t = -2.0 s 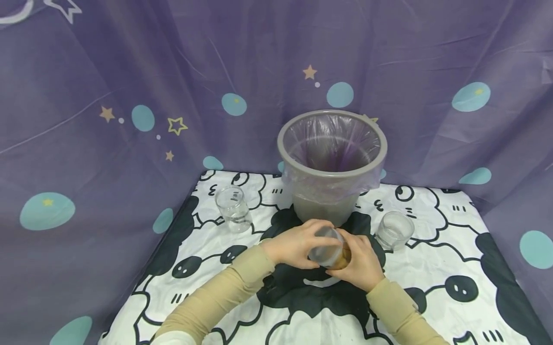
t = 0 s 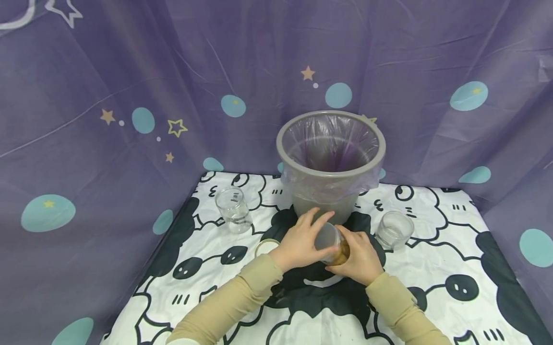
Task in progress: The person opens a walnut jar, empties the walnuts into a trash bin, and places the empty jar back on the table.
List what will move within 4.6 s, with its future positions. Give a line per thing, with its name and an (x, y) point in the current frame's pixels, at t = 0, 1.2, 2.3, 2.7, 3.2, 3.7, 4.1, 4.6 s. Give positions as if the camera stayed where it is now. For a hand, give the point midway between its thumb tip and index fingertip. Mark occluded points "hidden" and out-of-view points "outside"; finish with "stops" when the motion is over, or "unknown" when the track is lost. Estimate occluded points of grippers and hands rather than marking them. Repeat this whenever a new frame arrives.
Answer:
left hand: (328, 230) (332, 251) (326, 232) (333, 245) (325, 258) (327, 254) (328, 246) (326, 242)

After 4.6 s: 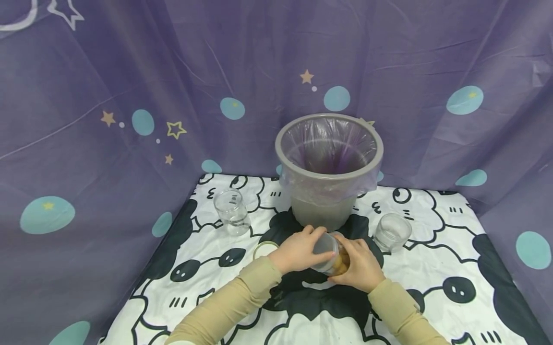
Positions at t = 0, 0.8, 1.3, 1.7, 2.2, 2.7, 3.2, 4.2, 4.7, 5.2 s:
clear plastic walnut jar: (339, 258) (339, 259) (339, 256) (341, 249) (357, 245) stops
translucent gray plastic jar lid: (324, 252) (323, 253) (322, 251) (315, 246) (312, 250) (316, 253) (313, 256) (306, 257) stops
left hand: (325, 244) (323, 260) (323, 253) (315, 245) (312, 250) (315, 254) (313, 257) (305, 257) stops
right hand: (324, 257) (325, 257) (328, 256) (335, 251) (351, 248) (354, 248) stops

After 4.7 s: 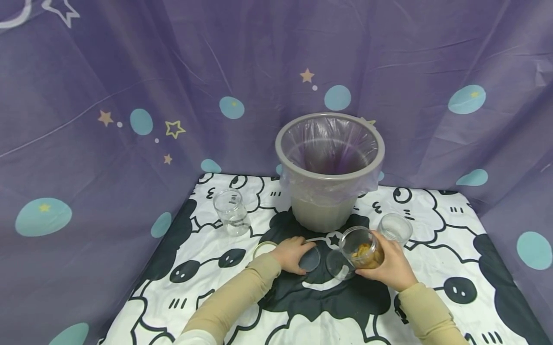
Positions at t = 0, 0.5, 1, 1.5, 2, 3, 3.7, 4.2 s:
clear plastic walnut jar: (362, 249) (361, 248) (363, 249) (364, 250) (365, 251) (369, 251) (372, 249) (382, 236)
left hand: (305, 259) (304, 258) (305, 256) (302, 241) (282, 217) (282, 166) (298, 166) (298, 167)
right hand: (356, 252) (356, 251) (356, 252) (358, 252) (357, 253) (364, 253) (367, 250) (378, 238)

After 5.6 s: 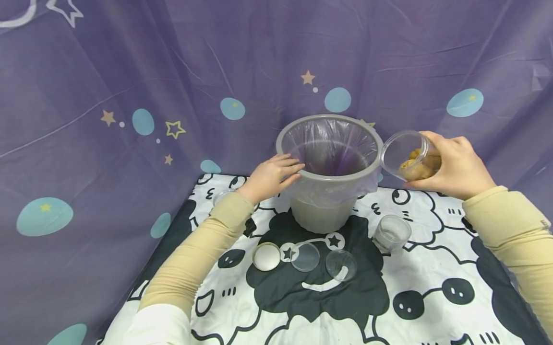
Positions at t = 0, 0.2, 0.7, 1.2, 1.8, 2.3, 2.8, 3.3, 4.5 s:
clear plastic walnut jar: (411, 157) (407, 151) (392, 143) (382, 143) (378, 144) (373, 144) (370, 146) stops
right hand: (406, 161) (401, 155) (390, 146) (381, 145) (377, 144) (372, 143) (366, 143) (365, 143) (364, 135)

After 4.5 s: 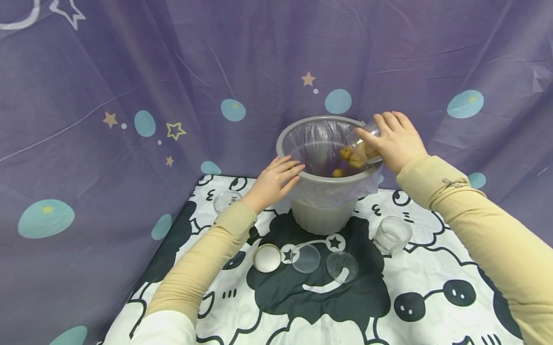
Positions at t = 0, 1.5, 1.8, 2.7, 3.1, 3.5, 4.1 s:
clear plastic walnut jar: (366, 146) (382, 141) (389, 142) (410, 163) (416, 175) (429, 190) (439, 213)
right hand: (364, 136) (382, 138) (389, 141) (413, 164) (418, 178) (429, 193) (438, 216)

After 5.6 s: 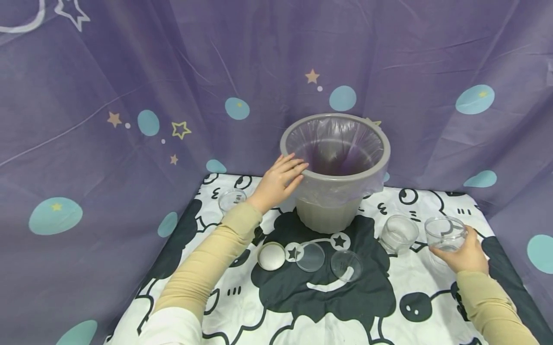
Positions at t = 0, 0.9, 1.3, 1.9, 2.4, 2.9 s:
clear plastic walnut jar: (446, 235) (445, 238) (448, 240) (453, 247) (455, 252) (456, 253)
right hand: (444, 238) (443, 241) (445, 243) (451, 250) (459, 254) unknown

